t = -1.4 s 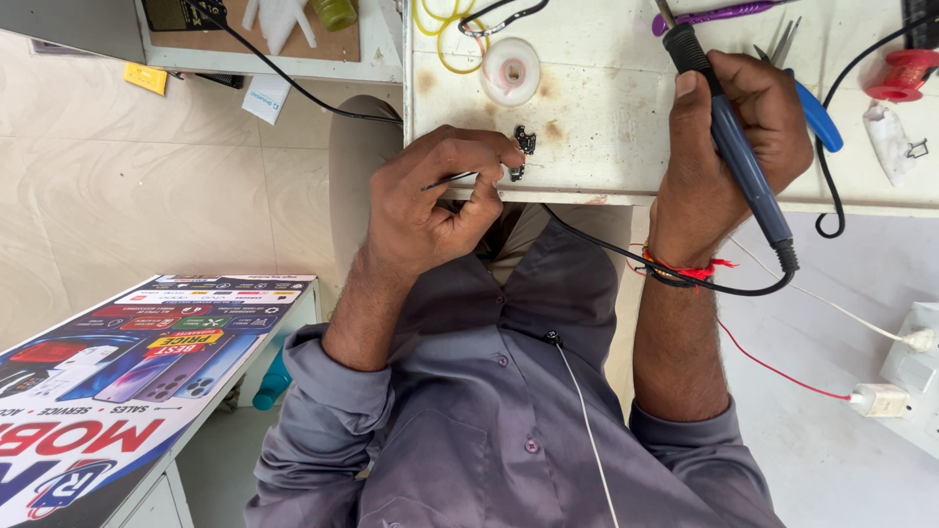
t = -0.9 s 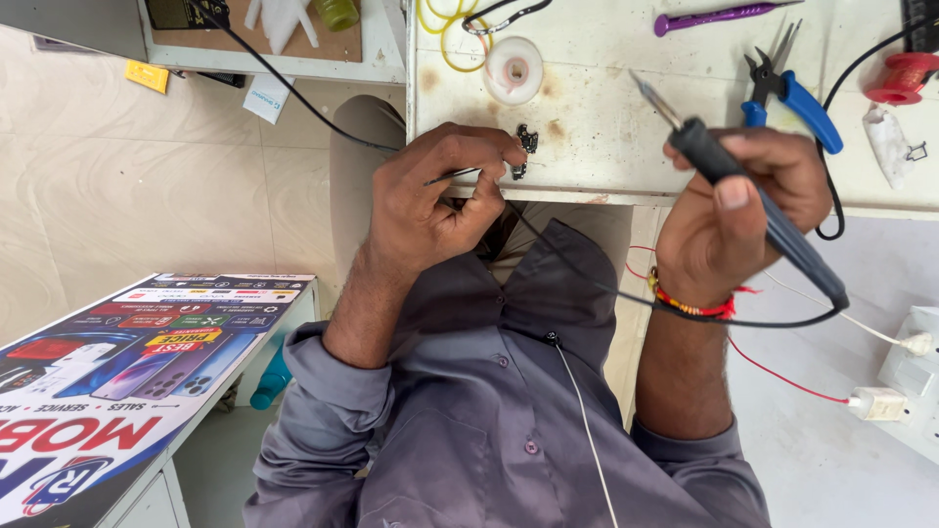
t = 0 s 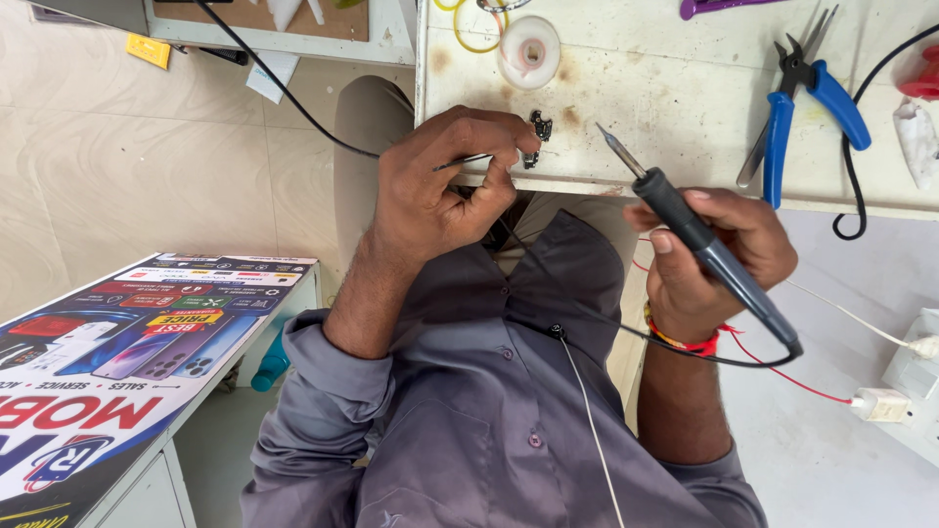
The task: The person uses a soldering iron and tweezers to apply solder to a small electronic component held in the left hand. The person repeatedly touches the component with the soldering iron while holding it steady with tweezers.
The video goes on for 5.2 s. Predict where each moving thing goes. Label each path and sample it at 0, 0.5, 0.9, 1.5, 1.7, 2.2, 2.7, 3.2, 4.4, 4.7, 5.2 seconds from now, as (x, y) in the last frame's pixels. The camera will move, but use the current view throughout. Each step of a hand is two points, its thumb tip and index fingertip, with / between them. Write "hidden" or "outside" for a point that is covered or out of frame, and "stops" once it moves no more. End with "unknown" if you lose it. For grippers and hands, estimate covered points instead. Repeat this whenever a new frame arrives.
blue-grey soldering iron: (701, 243) (671, 259) (665, 263) (654, 266) (650, 268) (604, 284) (610, 287) (615, 294) (631, 290) (645, 295) (704, 235)
right hand: (657, 226)/(691, 200) (620, 215)/(642, 214) (609, 213)/(632, 227) (594, 218)/(624, 223) (593, 222)/(625, 222) (557, 245)/(597, 241) (568, 245)/(610, 249) (568, 251)/(607, 250) (580, 243)/(614, 245) (596, 245)/(625, 252) (675, 210)/(720, 178)

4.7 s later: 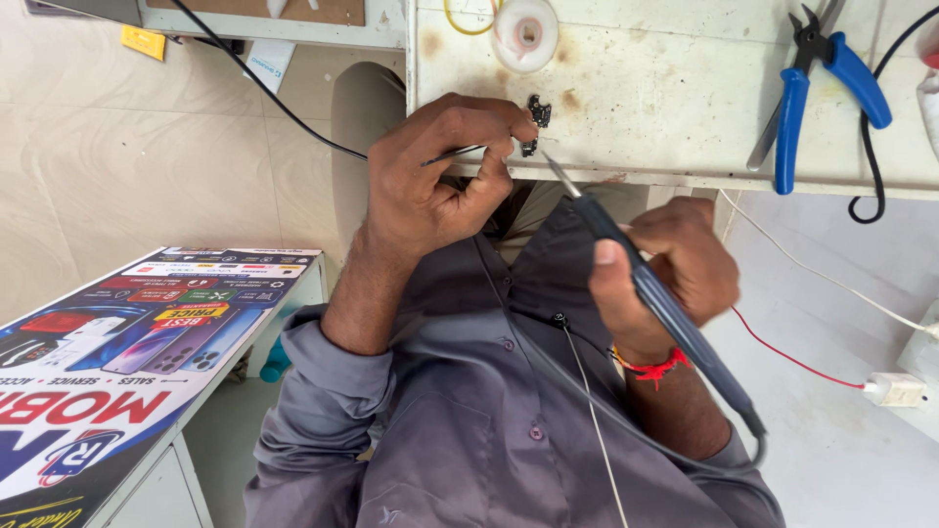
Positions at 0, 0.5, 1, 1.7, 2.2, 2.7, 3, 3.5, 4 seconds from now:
blue-grey soldering iron: (648, 287) (710, 225) (643, 172) (623, 186) (639, 195) (655, 193) (660, 190) (661, 186) (648, 186)
black metal tweezers: (464, 151) (463, 144) (470, 132) (490, 118) (499, 126) (505, 123) (502, 130) (504, 123) (502, 121)
left hand: (505, 140)/(505, 136) (504, 138)/(503, 141) (506, 146)/(500, 144) (518, 138)/(525, 121) (527, 145)/(528, 134) (530, 141)/(532, 130) (527, 147)/(532, 133) (533, 141)/(535, 124) (530, 141)/(536, 122)
right hand: (597, 237)/(628, 243) (679, 200)/(727, 165) (564, 173)/(597, 144) (583, 144)/(595, 136) (597, 149)/(611, 137) (612, 142)/(624, 132) (614, 140)/(628, 130) (617, 137)/(630, 127) (584, 143)/(615, 120)

